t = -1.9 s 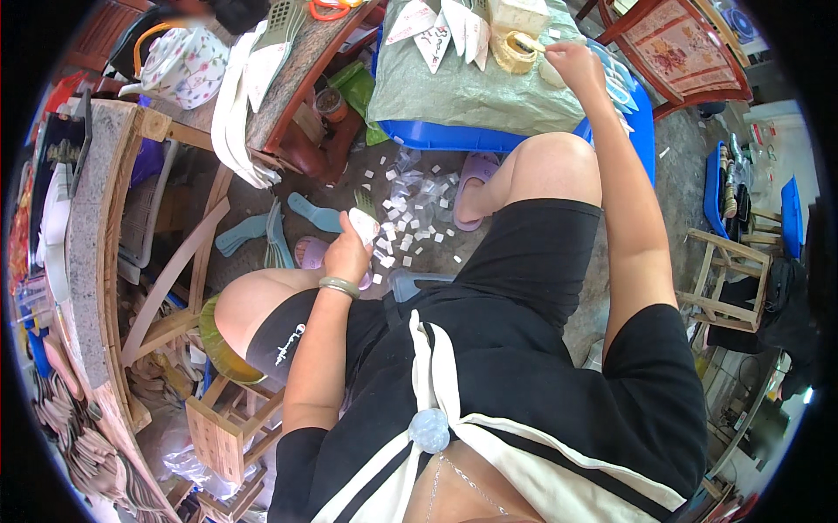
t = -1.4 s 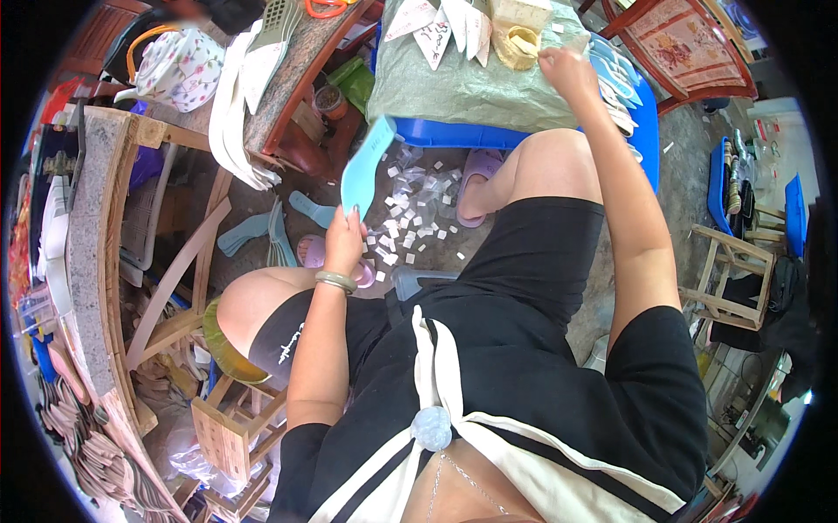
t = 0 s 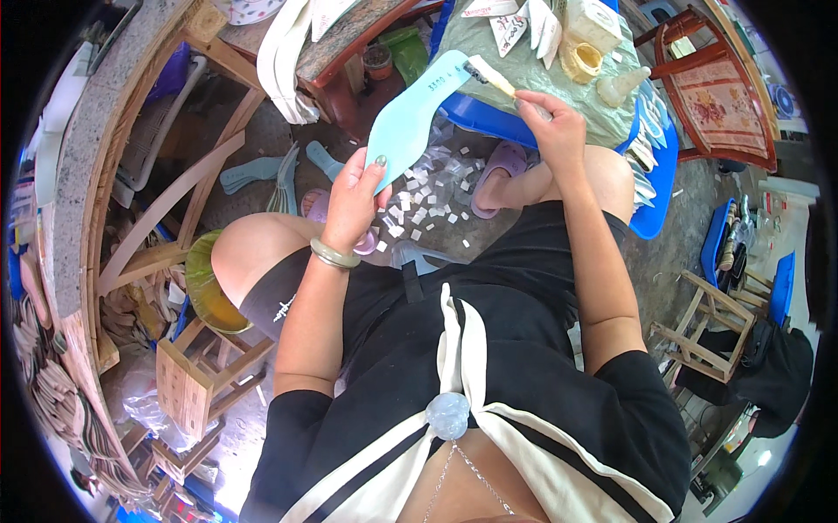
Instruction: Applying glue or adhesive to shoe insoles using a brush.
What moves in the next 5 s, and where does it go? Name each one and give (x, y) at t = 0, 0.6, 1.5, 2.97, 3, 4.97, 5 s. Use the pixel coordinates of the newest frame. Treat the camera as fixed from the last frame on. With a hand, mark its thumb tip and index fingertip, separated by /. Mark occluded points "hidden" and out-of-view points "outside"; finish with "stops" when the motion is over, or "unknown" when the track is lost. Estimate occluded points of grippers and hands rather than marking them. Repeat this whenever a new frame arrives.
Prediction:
glue brush with pale handle: (498, 81) (431, 134) (477, 113) (603, 109) (601, 104) (478, 118) (481, 113)
insole with blue face and white-olive back: (411, 118) (434, 125) (428, 112) (550, 11) stops
insole with blue face and white-olive back: hidden hidden hidden outside outside (411, 133) (411, 132)
left hand: (382, 161)/(392, 157) (400, 170)/(407, 168) (399, 150)/(409, 146) (356, 7)/outside (349, 11)/outside (376, 165)/(389, 153) (376, 167)/(389, 154)
right hand: (524, 105)/(521, 96) (470, 146)/(460, 136) (500, 142)/(499, 130) (618, 148)/(611, 131) (616, 146)/(609, 127) (513, 148)/(508, 135) (515, 142)/(511, 130)

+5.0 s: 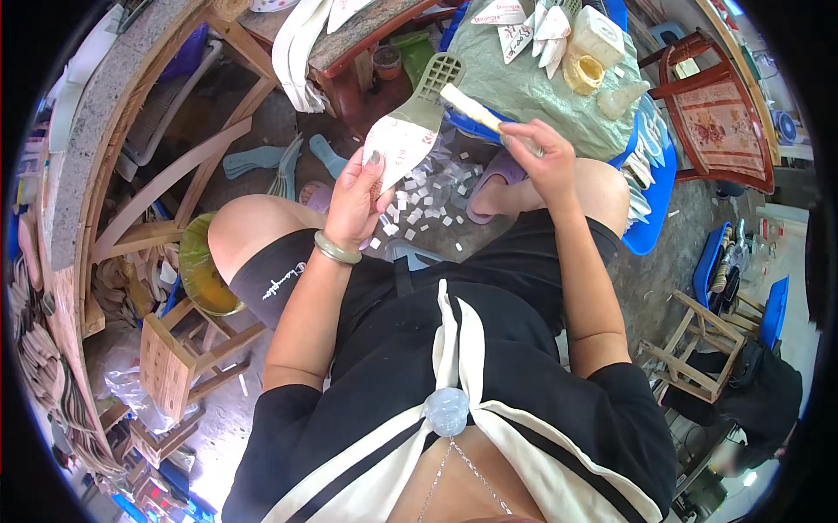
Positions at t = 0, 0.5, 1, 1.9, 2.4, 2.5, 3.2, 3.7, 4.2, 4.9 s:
glue brush with pale handle: (479, 112) (488, 90) (423, 156) (516, 69) (423, 106) (402, 135) (479, 89) (603, 79) (595, 75) (434, 150)
insole with blue face and white-olive back: (411, 126) (428, 136) (424, 130) (393, 104) (379, 98) (376, 96) (414, 121) (395, 105) (406, 101) (398, 113)
left hand: (375, 156)/(388, 144) (403, 176)/(405, 162) (405, 180)/(403, 171) (350, 160)/(363, 158) (340, 157)/(361, 151) (340, 157)/(359, 152) (356, 172)/(378, 168) (368, 155)/(378, 141) (385, 158)/(394, 161) (382, 161)/(381, 154)
right hand: (511, 142)/(507, 130) (515, 113)/(513, 101) (465, 178)/(456, 167) (545, 100)/(540, 87) (459, 138)/(454, 124) (443, 163)/(434, 150) (494, 95)/(484, 88) (616, 95)/(616, 92) (605, 87)/(605, 85) (467, 172)/(462, 158)

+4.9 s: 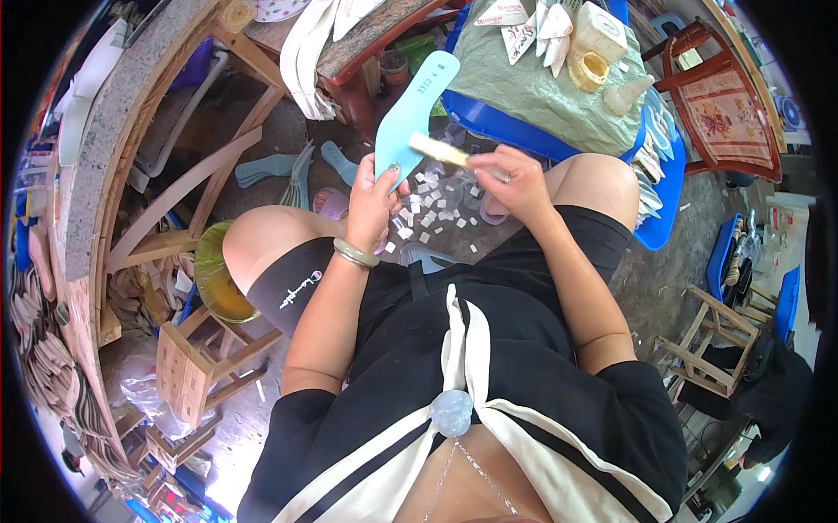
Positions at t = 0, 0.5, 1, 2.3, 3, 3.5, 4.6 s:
glue brush with pale handle: (446, 153) (503, 92) (460, 131) (522, 79) (476, 177) (568, 128) (623, 94)
insole with blue face and white-olive back: (409, 118) (427, 127) (445, 147) (435, 122) (432, 84) outside (547, 18)
insole with blue face and white-olive back: (355, 13) (355, 13) (355, 13) (355, 13) (355, 13) (355, 13) outside
left hand: (395, 166)/(393, 159) (404, 174)/(404, 163) (419, 184)/(418, 177) (408, 171)/(405, 167) (408, 135)/(405, 129) (530, 10)/outside outside
right hand: (479, 173)/(474, 160) (526, 111)/(525, 104) (499, 138)/(489, 128) (548, 106)/(546, 93) (513, 187)/(502, 179) (591, 162)/(586, 149) (637, 127)/(634, 118)

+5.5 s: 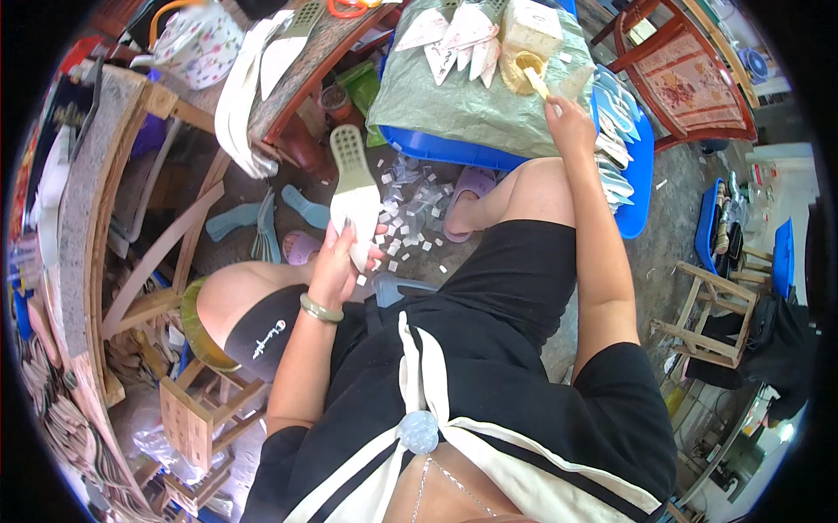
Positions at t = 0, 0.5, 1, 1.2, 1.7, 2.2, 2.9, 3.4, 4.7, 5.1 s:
glue brush with pale handle: (540, 86) (402, 212) (432, 121) (403, 138) (365, 195) (429, 126) (433, 105) (441, 148) (506, 122) (410, 182)
insole with blue face and white-olive back: (354, 196) (352, 181) (366, 190) (374, 192) (365, 191) (369, 185) (366, 152) (432, 112) (376, 139) (369, 145)
left hand: (350, 222)/(356, 207) (338, 224)/(341, 207) (340, 232)/(349, 220) (356, 232)/(360, 224) (353, 238)/(354, 227) (349, 237)/(350, 224) (332, 204)/(351, 202) (396, 147)/(409, 149) (362, 187)/(367, 186) (351, 192)/(359, 191)
right hand: (549, 103)/(550, 99) (444, 220)/(434, 209) (461, 138)/(455, 127) (437, 153)/(431, 142) (403, 202)/(394, 194) (458, 130)/(455, 126) (463, 127)/(457, 116) (471, 177)/(465, 165) (525, 143)/(524, 133) (445, 202)/(437, 190)

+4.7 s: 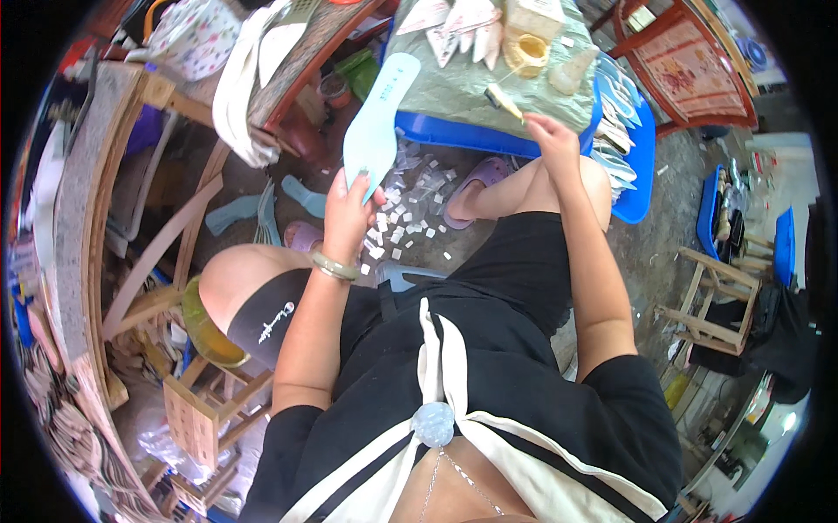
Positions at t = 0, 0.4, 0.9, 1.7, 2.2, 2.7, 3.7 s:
glue brush with pale handle: (508, 105) (414, 166) (457, 90) (409, 134) (472, 91) (439, 140) (525, 112)
insole with blue face and white-olive back: (377, 124) (368, 132) (379, 138) (400, 146) (396, 138) (408, 88) (463, 10)
left hand: (364, 172)/(370, 172) (353, 178)/(361, 177) (360, 183)/(369, 181) (376, 190)/(381, 188) (374, 180)/(380, 176) (378, 129)/(388, 128) (450, 30)/(446, 8)
right hand: (529, 126)/(526, 116) (451, 185)/(443, 173) (485, 113)/(482, 102) (445, 151)/(438, 140) (497, 118)/(494, 105) (473, 158)/(464, 150) (553, 143)/(542, 129)

